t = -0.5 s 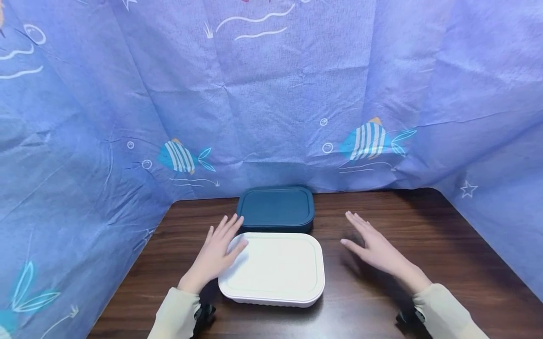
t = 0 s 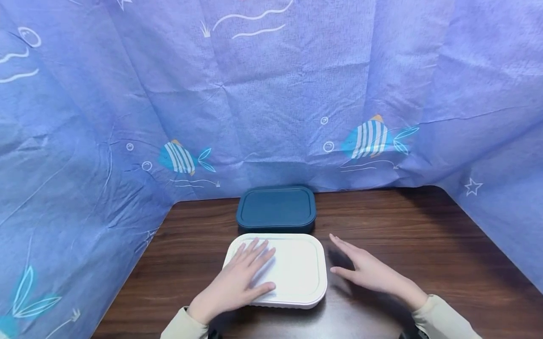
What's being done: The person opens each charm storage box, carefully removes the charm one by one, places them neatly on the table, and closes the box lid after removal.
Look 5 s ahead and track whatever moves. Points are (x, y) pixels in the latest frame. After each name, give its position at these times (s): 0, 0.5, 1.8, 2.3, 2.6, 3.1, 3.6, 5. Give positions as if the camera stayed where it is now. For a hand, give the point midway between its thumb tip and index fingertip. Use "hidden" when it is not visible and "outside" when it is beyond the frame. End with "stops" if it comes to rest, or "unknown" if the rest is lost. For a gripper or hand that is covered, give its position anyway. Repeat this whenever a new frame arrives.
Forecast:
white box lid: (276, 267) (275, 267) (276, 263) (273, 248) (270, 235) (256, 214) (237, 210) (185, 212)
left hand: (275, 269) (286, 292) (288, 287) (281, 265) (268, 248) (240, 229) (214, 214) (158, 204)
right hand: (331, 253) (321, 269) (320, 272) (321, 273) (320, 273) (320, 273) (319, 272) (314, 280)

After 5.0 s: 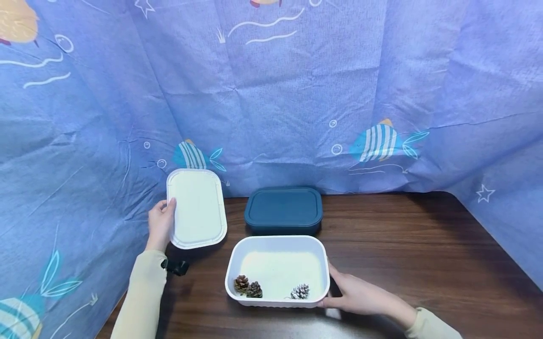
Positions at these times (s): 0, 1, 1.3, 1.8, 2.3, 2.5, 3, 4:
white box lid: (196, 208) (206, 223) stops
left hand: (172, 200) (187, 219) (189, 216) (196, 221) (195, 222) (195, 223) (195, 219) (234, 227)

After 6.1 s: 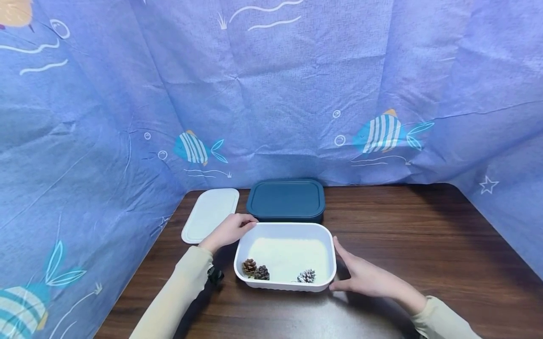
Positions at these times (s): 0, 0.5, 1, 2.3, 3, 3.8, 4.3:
left hand: (257, 225) (249, 215) (245, 203) (256, 212) (255, 210) (255, 208) (255, 203)
right hand: (332, 261) (337, 236) (330, 216) (320, 209) stops

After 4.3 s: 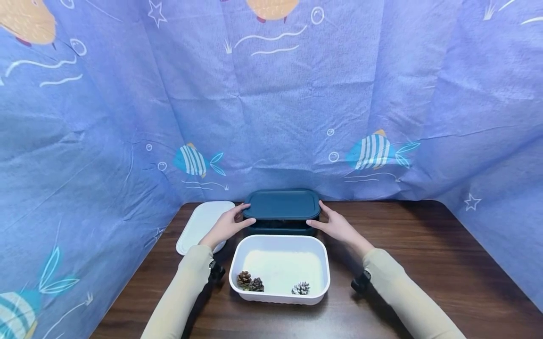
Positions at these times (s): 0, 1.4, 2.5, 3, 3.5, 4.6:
dark teal box lid: (282, 204) (267, 178) (236, 185) (230, 192) (214, 194) (167, 216)
left hand: (253, 212) (228, 184) (191, 182) (180, 183) (164, 181) (115, 196)

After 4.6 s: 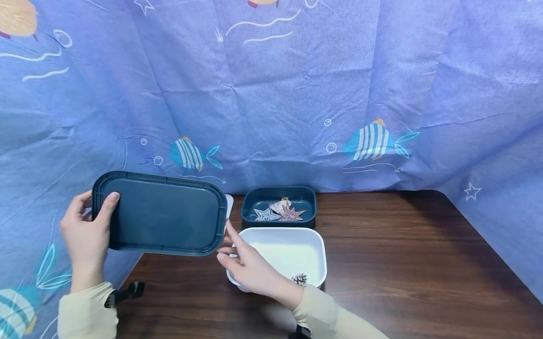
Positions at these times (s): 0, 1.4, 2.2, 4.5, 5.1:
dark teal box lid: (160, 213) (164, 257) (181, 268) (184, 274) (181, 273)
left hand: (106, 193) (123, 242) (147, 253) unknown
right hand: (220, 237) (201, 283) (212, 297) (214, 299) (204, 298)

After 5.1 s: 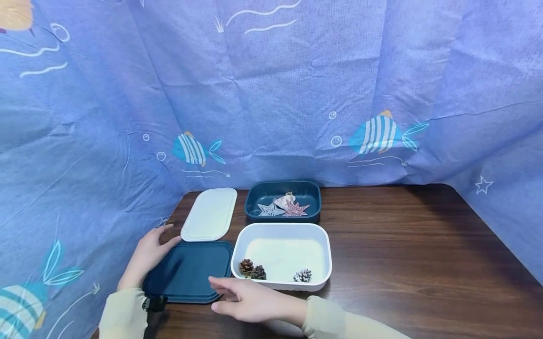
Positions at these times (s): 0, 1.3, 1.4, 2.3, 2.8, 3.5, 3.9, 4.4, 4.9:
dark brown pine cone: (259, 273) (259, 273) (259, 273) (259, 273) (259, 273) (256, 274) (258, 272) (260, 272) (271, 256)
left hand: (174, 233) (239, 249) (241, 251) (240, 254) (240, 255) (241, 253) stops
right hand: (208, 295) (242, 218) (242, 216) (240, 240) (251, 262) (255, 274) (260, 279) (260, 280) (268, 260)

